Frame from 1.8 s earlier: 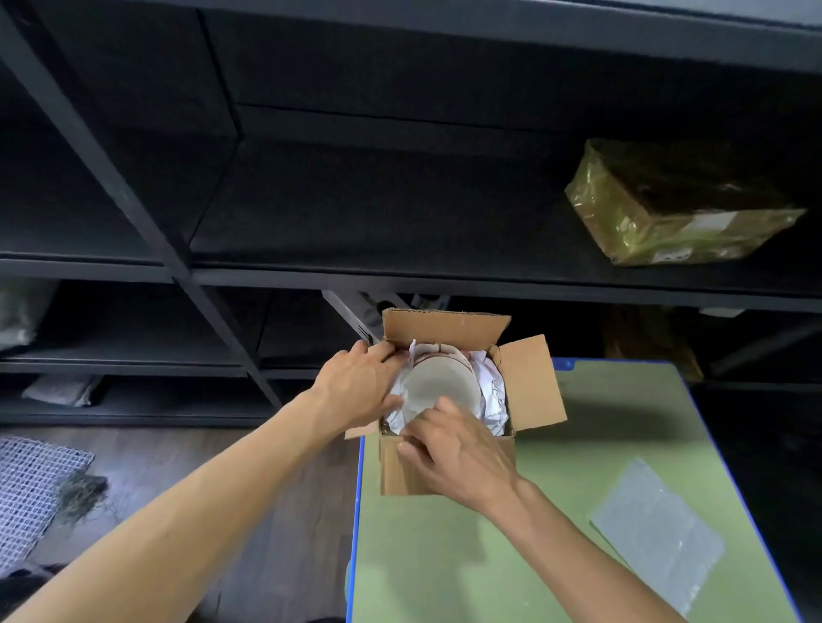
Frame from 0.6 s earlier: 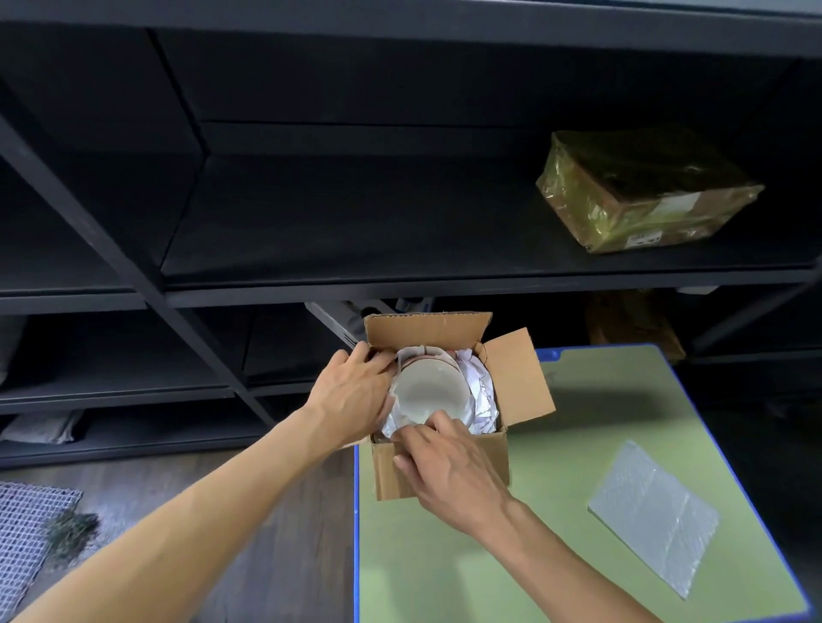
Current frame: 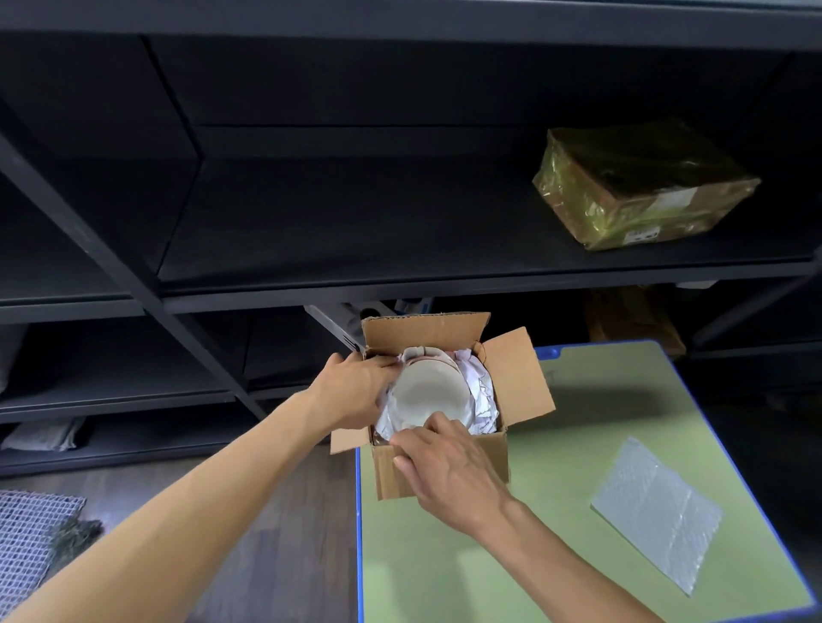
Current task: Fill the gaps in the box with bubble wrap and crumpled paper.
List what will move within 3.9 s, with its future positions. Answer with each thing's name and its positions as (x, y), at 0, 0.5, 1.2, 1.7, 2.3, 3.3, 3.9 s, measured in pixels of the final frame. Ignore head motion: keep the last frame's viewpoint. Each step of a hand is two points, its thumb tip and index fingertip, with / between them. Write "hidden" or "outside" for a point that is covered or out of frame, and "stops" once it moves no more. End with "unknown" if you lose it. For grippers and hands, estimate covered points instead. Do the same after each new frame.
crumpled white paper: (388, 411) (387, 411) (387, 394) stops
crumpled white paper: (479, 392) (479, 392) (476, 389) (475, 390) (474, 367) stops
left hand: (386, 387)/(409, 359) (395, 392)/(401, 365) (391, 411)/(392, 398) (393, 420)/(388, 414) (384, 416)/(378, 407) (413, 441)/(384, 401) (414, 446)/(387, 394)
right hand: (402, 454)/(403, 454) (403, 465)/(396, 452) (511, 414)/(495, 412) (518, 421)/(497, 417) (415, 420)/(421, 383) stops

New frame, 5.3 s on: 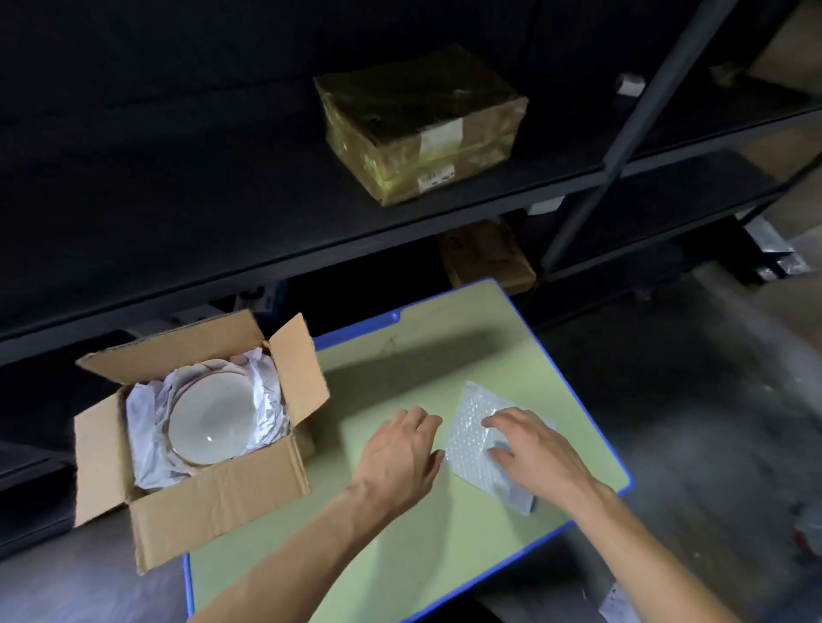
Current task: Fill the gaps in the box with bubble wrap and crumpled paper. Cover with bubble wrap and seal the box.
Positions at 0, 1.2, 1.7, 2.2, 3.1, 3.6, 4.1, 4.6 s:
bubble wrap sheet: (491, 446) (446, 467) (299, 453) (126, 459) (161, 428) stops
left hand: (442, 446)/(437, 419) (424, 428)/(411, 440) (268, 421)/(246, 460) (117, 426)/(98, 405) (165, 422)/(146, 399) (180, 423)/(152, 389) (183, 417)/(158, 393) (179, 418)/(161, 384)
right hand: (493, 442)/(482, 414) (453, 435)/(478, 426) (345, 390)/(349, 389) (244, 397)/(219, 324) (274, 395)/(242, 366) (261, 406)/(216, 355) (259, 401)/(202, 351) (237, 407)/(234, 362)

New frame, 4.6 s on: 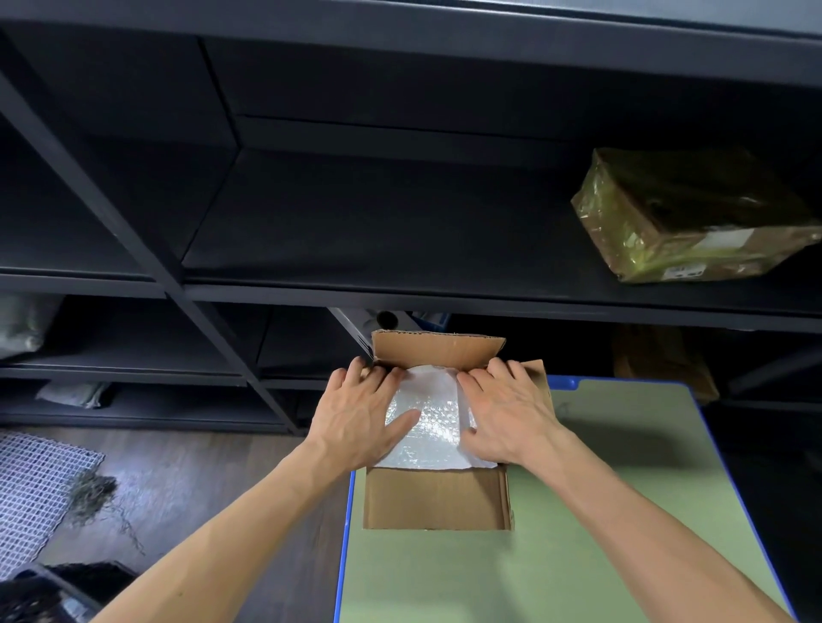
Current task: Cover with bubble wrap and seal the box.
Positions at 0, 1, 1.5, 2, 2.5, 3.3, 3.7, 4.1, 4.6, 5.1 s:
bubble wrap sheet: (429, 419) (432, 436) (431, 437) (435, 430) (432, 431) (427, 432) (434, 432) (444, 435) (434, 438) (399, 444)
left hand: (416, 408)/(396, 369) (397, 452)/(401, 368) (402, 453)/(397, 375) (403, 452)/(391, 379) (399, 450)/(396, 373) (401, 449)/(391, 378) (374, 414)/(390, 379) (390, 435)/(427, 377) (404, 445)/(398, 383) (393, 443)/(384, 408)
right hand: (463, 420)/(461, 376) (476, 455)/(454, 378) (476, 467)/(468, 404) (474, 455)/(465, 392) (470, 444)/(460, 376) (478, 434)/(467, 377) (492, 435)/(467, 382) (511, 437)/(495, 401) (503, 421)/(482, 380) (441, 444)/(455, 403)

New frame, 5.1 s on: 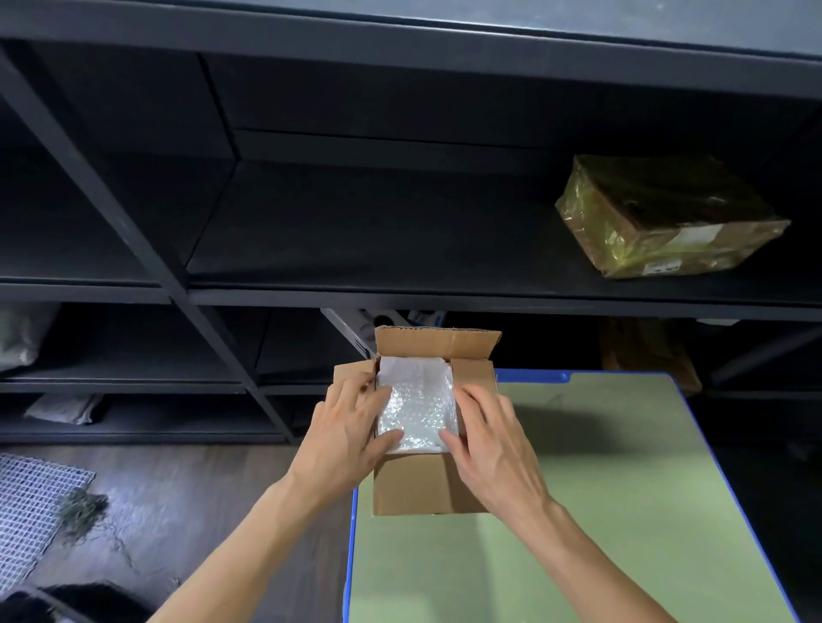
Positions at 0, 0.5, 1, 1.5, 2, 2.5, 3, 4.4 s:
bubble wrap sheet: (416, 406) (404, 406) (396, 412) (444, 413) (444, 413) (444, 413) (444, 413) hidden
left hand: (399, 431)/(388, 399) (384, 425)/(366, 382) (373, 420)/(361, 370) (430, 425)/(429, 402) (464, 428)/(452, 397) (450, 437)/(445, 410) (461, 532)/(455, 445) (439, 384)/(418, 372)
right hand: (445, 430)/(456, 392) (420, 437)/(430, 408) (419, 439)/(440, 402) (442, 437)/(453, 402) (490, 397)/(469, 366) (457, 388)/(445, 372) (464, 414)/(446, 387) (441, 449)/(457, 387)

